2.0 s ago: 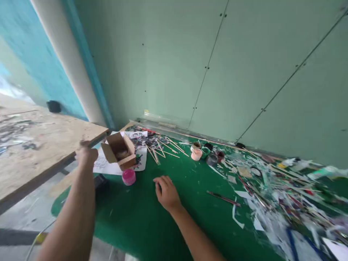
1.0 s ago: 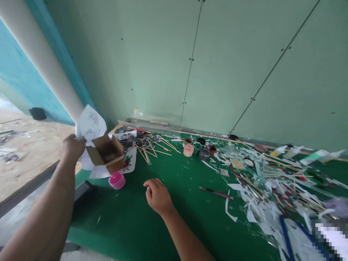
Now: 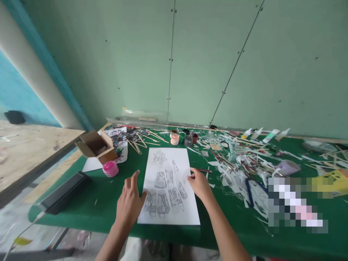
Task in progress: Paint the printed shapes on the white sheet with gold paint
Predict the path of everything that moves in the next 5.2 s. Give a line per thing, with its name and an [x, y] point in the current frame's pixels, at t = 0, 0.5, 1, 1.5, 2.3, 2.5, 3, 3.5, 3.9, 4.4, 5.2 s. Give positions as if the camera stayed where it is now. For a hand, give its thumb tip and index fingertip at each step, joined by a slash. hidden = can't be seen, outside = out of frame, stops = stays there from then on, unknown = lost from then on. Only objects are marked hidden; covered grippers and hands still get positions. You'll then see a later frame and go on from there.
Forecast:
white sheet with printed shapes: [168, 186] [167, 188] [165, 185] [168, 183] [168, 183] [168, 183] [168, 183] [168, 183] [168, 183] [176, 180] [177, 177]
thin red paintbrush: hidden hidden hidden hidden [216, 157] [219, 150] [220, 150] [222, 150] [223, 150] [192, 155] [190, 152]
long dark maroon brush: [202, 170] [197, 167] [206, 165] [209, 166] [214, 169] stops
left hand: [146, 185]/[141, 171] [151, 188]/[158, 184] [152, 187]/[156, 181] [154, 188]/[158, 178] [153, 189]/[159, 176] [153, 190]/[159, 176] [153, 190]/[158, 177] [153, 191]/[160, 180] [152, 187]/[157, 179] [164, 150]/[166, 146] [174, 133]/[173, 128]
right hand: [187, 175]/[185, 168] [199, 169]/[199, 169] [212, 169]/[209, 167] [199, 170]/[194, 169] [212, 148]/[213, 150] [218, 145]/[216, 146] [219, 140]/[214, 142] [222, 140]/[224, 139] [219, 143]/[216, 143] [189, 152]/[185, 149] [188, 152]/[184, 145]

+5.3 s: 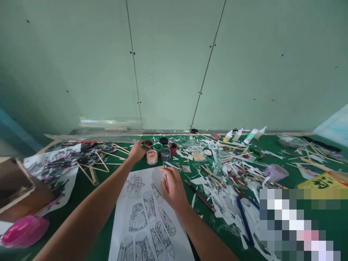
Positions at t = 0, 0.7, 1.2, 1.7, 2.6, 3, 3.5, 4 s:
small jar of gold paint: [147, 146] [130, 175] [135, 182] [137, 183] [143, 194] [142, 193] [143, 195] [140, 191]
thin red paintbrush: [166, 181] [162, 181] [174, 183] [179, 179] [164, 195] [162, 194] [160, 193] [163, 186]
left hand: [148, 149]/[147, 142] [135, 181]/[133, 161] [139, 189]/[137, 169] [143, 189]/[137, 174] [147, 199]/[151, 182] [146, 199]/[149, 181] [145, 201]/[150, 184] [144, 198]/[147, 181]
right hand: [164, 179]/[158, 169] [163, 183]/[156, 177] [168, 181]/[162, 177] [173, 178]/[173, 178] [162, 191]/[159, 194] [159, 192]/[158, 194] [156, 193]/[156, 196] [165, 180]/[165, 182]

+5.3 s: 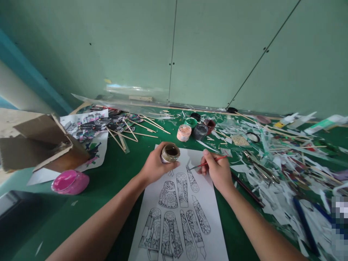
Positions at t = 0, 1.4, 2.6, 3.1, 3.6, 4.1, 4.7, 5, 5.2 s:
right hand: [203, 150]/[203, 165] [196, 153]/[204, 168] stops

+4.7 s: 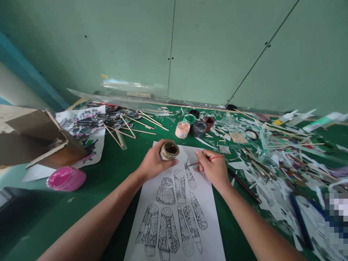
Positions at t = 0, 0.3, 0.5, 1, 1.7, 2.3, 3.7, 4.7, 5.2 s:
small jar of gold paint: [170, 152] [170, 152] [170, 152] [170, 152] [171, 153] [175, 161] [176, 161] [173, 156] [174, 155]
thin red paintbrush: [205, 161] [205, 161] [205, 161] [205, 161] [214, 159] [199, 168] [210, 165] [205, 162] [205, 161]
left hand: [177, 161]/[174, 144] [178, 161]/[174, 145] [178, 161]/[174, 145] [178, 161]/[174, 145] [177, 163]/[176, 146] [177, 170]/[184, 152] [178, 171]/[184, 151] [180, 166]/[179, 148] [179, 166]/[179, 149]
right hand: [195, 150]/[202, 165] [195, 151]/[203, 166] [195, 150]/[203, 165] [195, 150]/[203, 166] [211, 148]/[207, 162] [204, 160]/[197, 172] [216, 157]/[207, 173] [195, 150]/[201, 165] [194, 151]/[200, 165]

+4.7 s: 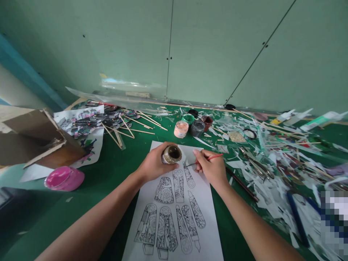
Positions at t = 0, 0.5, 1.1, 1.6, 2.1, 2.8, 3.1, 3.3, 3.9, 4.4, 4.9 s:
thin red paintbrush: [203, 161] [203, 160] [203, 160] [203, 160] [203, 160] [203, 160] [204, 160] [204, 160] [203, 161] [204, 161] [215, 158]
right hand: [194, 150]/[200, 164] [192, 150]/[199, 164] [192, 150]/[199, 164] [193, 150]/[199, 165] [193, 150]/[200, 165] [194, 150]/[200, 165] [194, 151]/[201, 165] [194, 151]/[200, 165] [193, 151]/[200, 165] [193, 151]/[200, 165] [207, 147]/[208, 162]

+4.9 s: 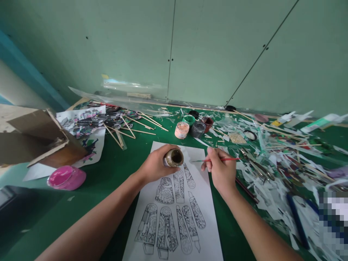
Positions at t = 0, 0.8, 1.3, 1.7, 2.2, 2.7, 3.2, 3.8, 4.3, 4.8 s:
small jar of gold paint: [174, 158] [177, 165] [176, 164] [174, 158] [172, 155] [174, 158] [171, 154] [171, 155] [170, 151] [170, 151]
thin red paintbrush: [215, 159] [201, 168] [206, 163] [215, 162] [208, 162] stops
left hand: [177, 169]/[180, 151] [176, 174]/[185, 159] [179, 173]/[184, 156] [177, 168]/[179, 150] [178, 166]/[178, 148] [176, 167]/[179, 150] [176, 167]/[171, 143] [177, 172]/[168, 144] [172, 164]/[165, 141] [172, 164]/[165, 143]
right hand: [208, 148]/[209, 163] [198, 159]/[197, 171] [215, 148]/[207, 162] [219, 147]/[211, 162] [199, 150]/[201, 166] [197, 151]/[204, 167] [197, 152]/[204, 168] [195, 153]/[201, 168] [197, 154]/[204, 170] [196, 154]/[204, 170]

